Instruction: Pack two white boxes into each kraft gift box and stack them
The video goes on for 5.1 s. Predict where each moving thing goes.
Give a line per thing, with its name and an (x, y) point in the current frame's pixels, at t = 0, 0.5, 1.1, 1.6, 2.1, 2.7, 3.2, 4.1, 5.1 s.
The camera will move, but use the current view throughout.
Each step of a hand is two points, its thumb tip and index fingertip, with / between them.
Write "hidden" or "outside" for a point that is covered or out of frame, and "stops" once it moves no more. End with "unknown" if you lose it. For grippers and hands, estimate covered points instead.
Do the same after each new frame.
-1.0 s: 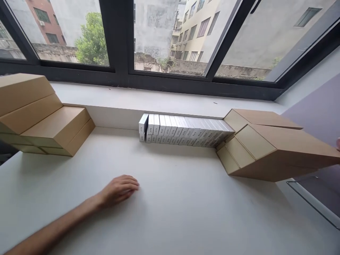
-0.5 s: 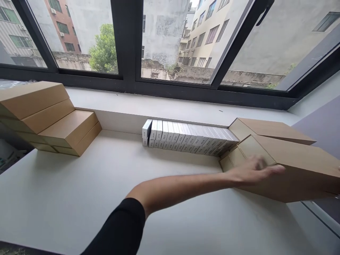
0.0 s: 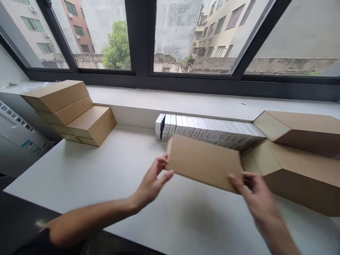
kraft gift box with hinged lid: (204, 163) (140, 184) (144, 187) (147, 183) (147, 183) (145, 180) (144, 187) (145, 187) (144, 183)
small white printed box: (160, 123) (160, 123) (160, 123) (158, 124) (159, 144) (125, 195) (118, 197) stops
small white printed box: (159, 135) (159, 135) (159, 135) (159, 135) (159, 135) (159, 135) (159, 135) (137, 131) (144, 203)
left hand: (175, 171)/(170, 165) (116, 182)/(115, 180) (126, 161)/(128, 161) (133, 146)/(130, 148) (131, 144)/(131, 146) stops

